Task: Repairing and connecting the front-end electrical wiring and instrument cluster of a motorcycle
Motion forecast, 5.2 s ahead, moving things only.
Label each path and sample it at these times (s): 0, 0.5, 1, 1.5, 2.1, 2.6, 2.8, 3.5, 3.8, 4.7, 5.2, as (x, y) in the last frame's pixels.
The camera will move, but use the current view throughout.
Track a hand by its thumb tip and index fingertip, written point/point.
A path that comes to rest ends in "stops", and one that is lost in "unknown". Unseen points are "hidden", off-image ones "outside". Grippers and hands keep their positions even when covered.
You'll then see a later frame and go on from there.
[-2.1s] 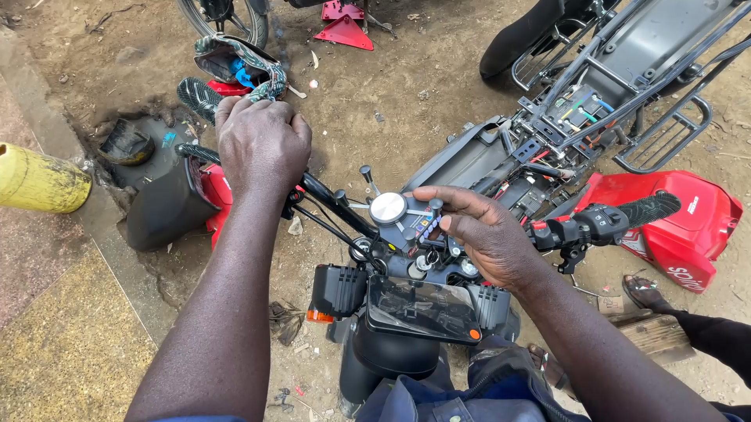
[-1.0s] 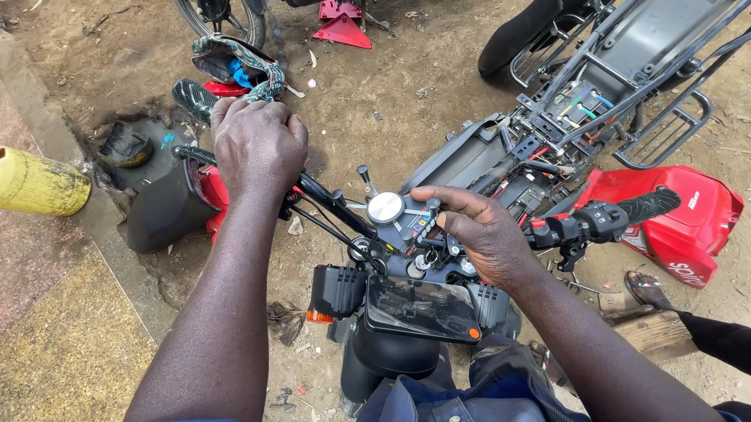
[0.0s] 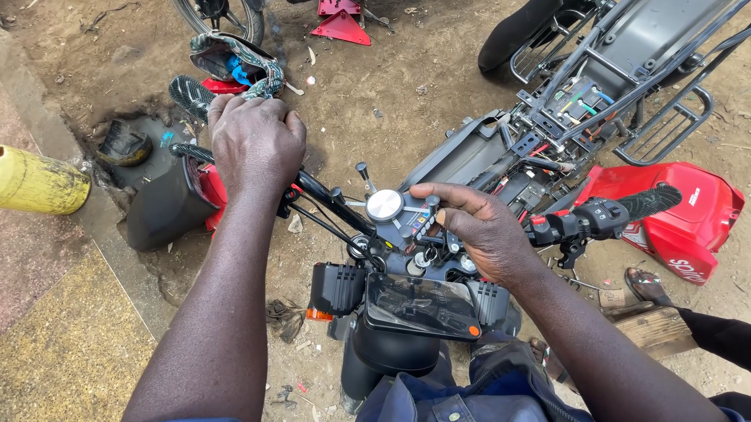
right hand: (434, 213)/(415, 186) (436, 211)/(416, 186) (436, 211)/(416, 185) (452, 235)/(436, 206) (476, 262)/(453, 244) (525, 350)/(509, 353) (522, 361)/(510, 355) (425, 228)/(398, 197) (424, 233)/(404, 198) (431, 230)/(408, 198) (435, 228)/(409, 191)

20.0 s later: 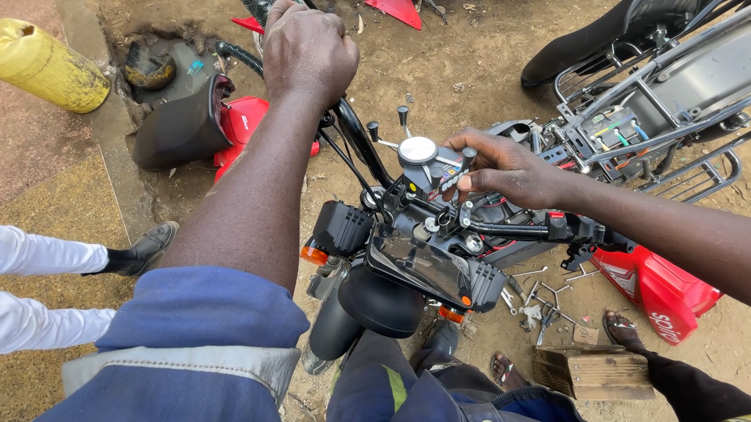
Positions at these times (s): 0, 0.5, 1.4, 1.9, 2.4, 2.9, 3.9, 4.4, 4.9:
right hand: (461, 184)/(439, 160) (454, 187)/(445, 152) (455, 185)/(441, 152) (458, 185)/(440, 151) (457, 185)/(441, 152) (452, 190)/(443, 155) (512, 207)/(491, 169) unknown

